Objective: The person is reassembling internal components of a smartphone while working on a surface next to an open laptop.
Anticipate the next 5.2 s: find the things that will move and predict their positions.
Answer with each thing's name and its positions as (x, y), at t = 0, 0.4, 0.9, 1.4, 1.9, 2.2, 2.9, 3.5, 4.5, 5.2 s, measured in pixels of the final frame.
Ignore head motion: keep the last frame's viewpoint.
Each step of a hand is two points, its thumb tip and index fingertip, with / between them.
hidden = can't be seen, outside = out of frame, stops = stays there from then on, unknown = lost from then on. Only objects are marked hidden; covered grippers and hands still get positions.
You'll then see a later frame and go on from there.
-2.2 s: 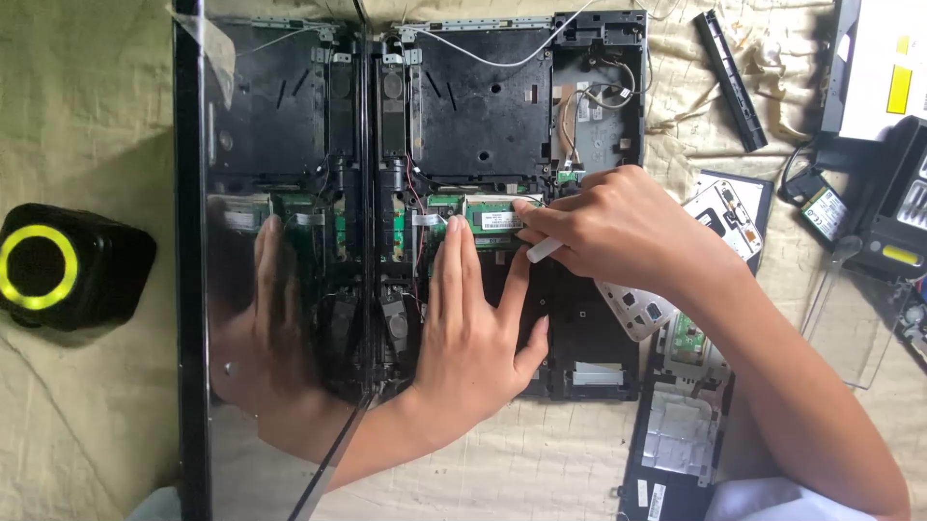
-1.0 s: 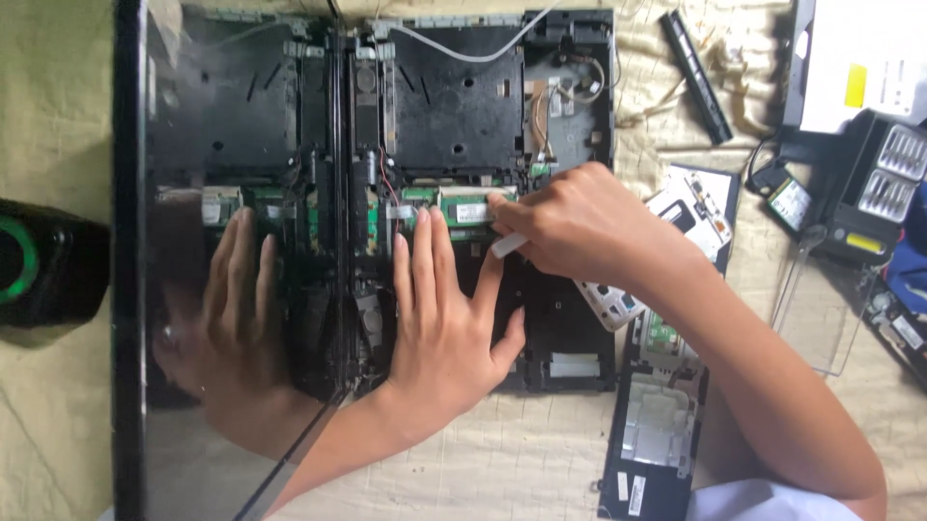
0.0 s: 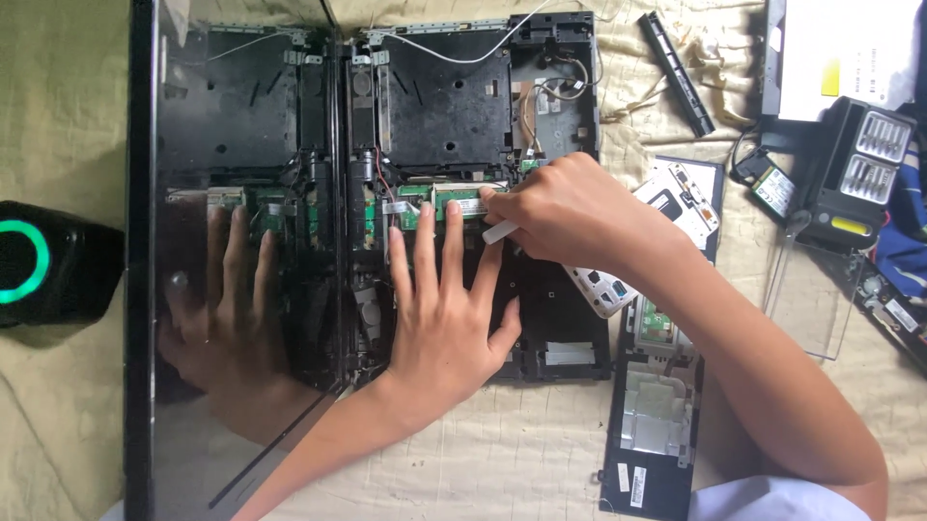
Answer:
white precision screwdriver: (500, 230) (502, 225) (560, 177) (504, 215) (498, 217) (498, 216) (485, 218) (506, 210) hidden (510, 205)
left hand: (513, 300)/(497, 236) (515, 294)/(497, 230) (517, 297)/(497, 238) (516, 300)/(496, 227) (519, 300)/(484, 232) (518, 300)/(486, 230) (519, 298)/(486, 238) (517, 298)/(486, 230) (485, 239)/(486, 236) (657, 409)/(643, 403)
right hand: (524, 204)/(499, 207) (535, 205)/(489, 209) (560, 177)/(521, 169) (477, 219)/(512, 215) (459, 219)/(497, 215) (461, 214)/(498, 217) (460, 208)/(515, 223) (474, 211)/(542, 232) (513, 197)/(529, 211) (481, 218)/(531, 213)

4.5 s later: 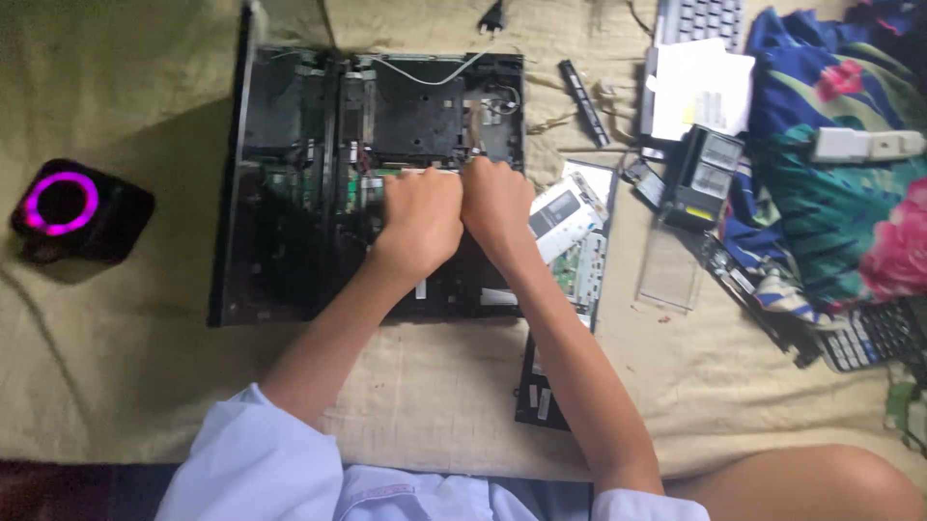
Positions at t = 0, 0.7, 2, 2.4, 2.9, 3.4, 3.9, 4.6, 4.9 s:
white precision screwdriver: hidden (461, 186) (647, 246) (643, 209) (625, 212) (626, 218) (623, 216) stops
silver smartphone frame with black label: (558, 220) (558, 220) (566, 212) (572, 212) (575, 233) stops
left hand: (442, 212)/(443, 211) (539, 299)/(535, 303) (558, 267)/(544, 183) (539, 236)/(537, 174) (540, 229)/(540, 199) (541, 236)/(542, 205) (541, 234)/(544, 208) (535, 228)/(543, 204) (534, 231)/(544, 229)
right hand: (465, 184)/(477, 196) (439, 193)/(477, 194) (634, 215)/(611, 237) (629, 182)/(615, 210) (608, 196)/(617, 227) (609, 203)/(630, 238) (606, 205)/(628, 237) (606, 203)/(622, 232) (596, 203)/(624, 235)

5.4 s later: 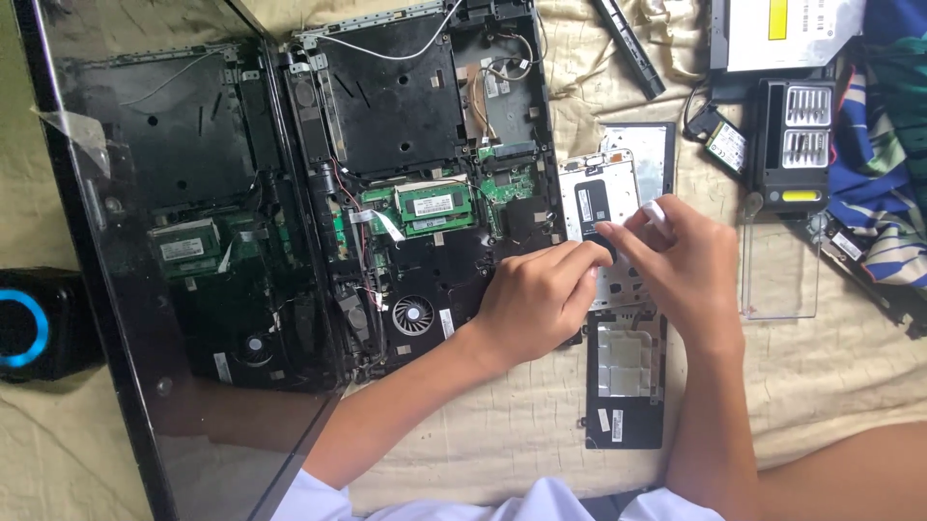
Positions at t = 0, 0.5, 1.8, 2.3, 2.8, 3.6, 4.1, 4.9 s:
white precision screwdriver: (655, 214) (664, 211) (668, 226) (717, 233) (686, 244) (671, 251) (666, 241) (679, 237)
left hand: (588, 265)/(601, 271) (588, 267)/(602, 272) (591, 253)/(581, 234) (574, 241)/(582, 241) (584, 246)/(578, 223) (589, 244)/(588, 230) (586, 245)/(583, 221) (580, 244)/(582, 224)
right hand: (605, 221)/(630, 229) (604, 228)/(652, 221) (649, 206)/(644, 244) (740, 210)/(691, 227) (660, 217)/(650, 231) (643, 226)/(646, 232) (632, 242)/(645, 243) (654, 220)/(669, 213)

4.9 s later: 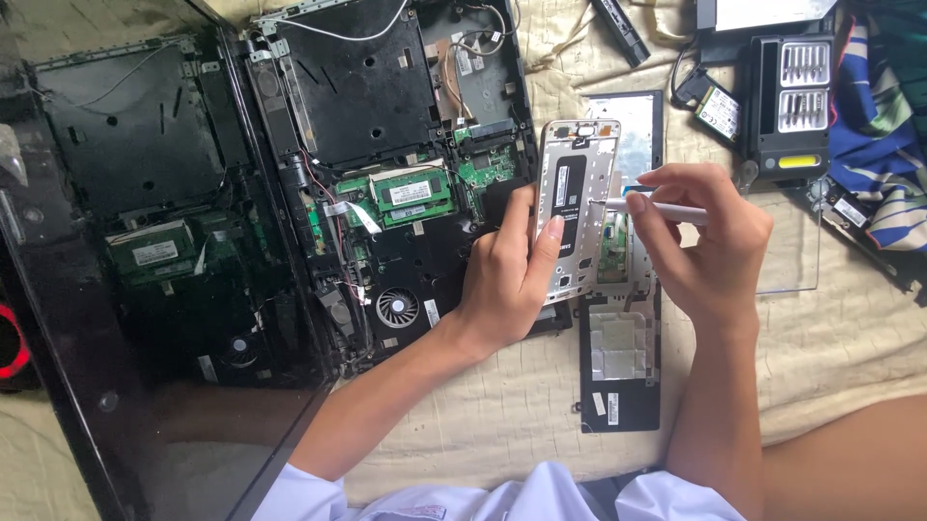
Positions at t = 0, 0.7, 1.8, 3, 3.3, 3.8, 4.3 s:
white precision screwdriver: (660, 210) (651, 217) (654, 219) (643, 217) (647, 214) (644, 216) (636, 212)
right hand: (634, 194)/(649, 185) (638, 192)/(643, 186) (627, 185)/(627, 167) (627, 187)/(630, 176) (623, 191)/(629, 171) (629, 189)/(637, 184) (631, 201)/(622, 195)

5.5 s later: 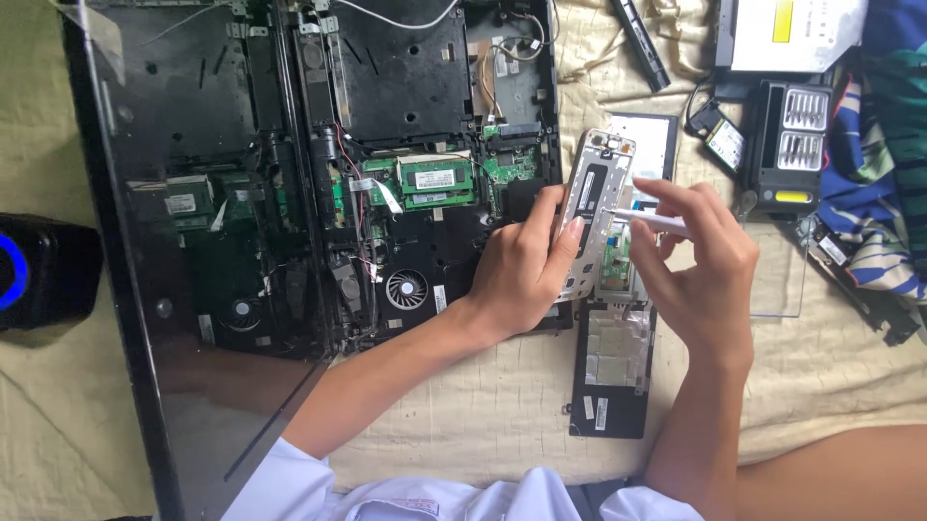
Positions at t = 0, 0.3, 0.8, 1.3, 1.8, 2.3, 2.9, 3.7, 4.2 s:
white precision screwdriver: (655, 220) (654, 224) (657, 226) (655, 225) (655, 220) (651, 226) (720, 209) (778, 162) (773, 167)
right hand: (637, 216)/(639, 184) (648, 211)/(642, 191) (641, 214)/(641, 202) (636, 213)/(639, 203) (643, 210)/(641, 188) (640, 216)/(635, 199) (718, 199)/(717, 188) (789, 170)/(785, 152) (776, 176)/(780, 153)

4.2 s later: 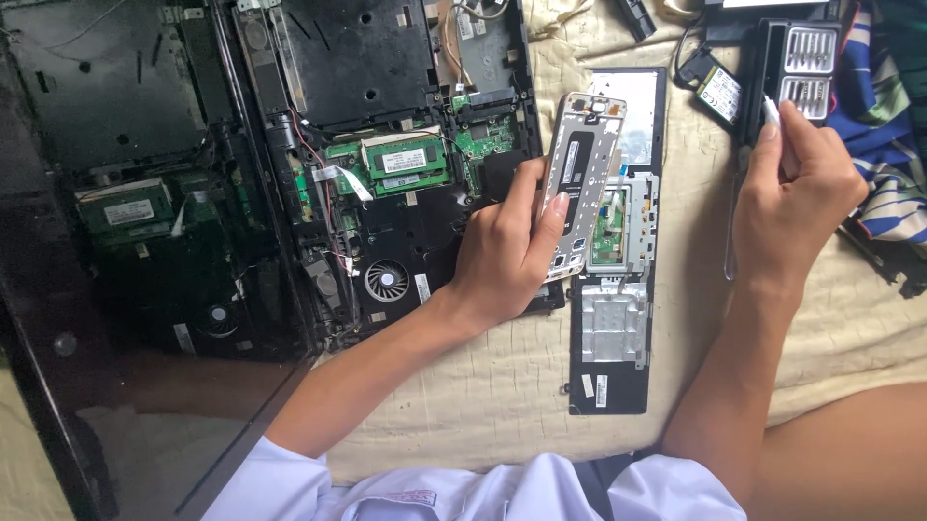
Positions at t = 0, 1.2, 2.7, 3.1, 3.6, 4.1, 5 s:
white precision screwdriver: (773, 116) (858, 147) (806, 136) (873, 137) (889, 212) (836, 212) (694, 212)
silver smartphone frame with black label: (579, 185) (578, 182) (578, 182) (578, 182) (574, 182) (581, 180) (570, 167)
black screwdriver bit case with clear lid: (797, 87) (816, 115) (719, 120) (761, 62) (772, 61) stops
left hand: (560, 201)/(561, 182) (556, 197)/(559, 182) (557, 199)/(559, 175) (553, 198)/(558, 182) (550, 200)/(555, 181) (556, 198)/(561, 184) (541, 190)/(544, 161)
right hand: (777, 125)/(781, 99) (758, 156)/(843, 148) (733, 188)/(802, 103) (783, 159)/(861, 118) (837, 209)/(865, 211) outside/(899, 204) (666, 191)/(698, 207)

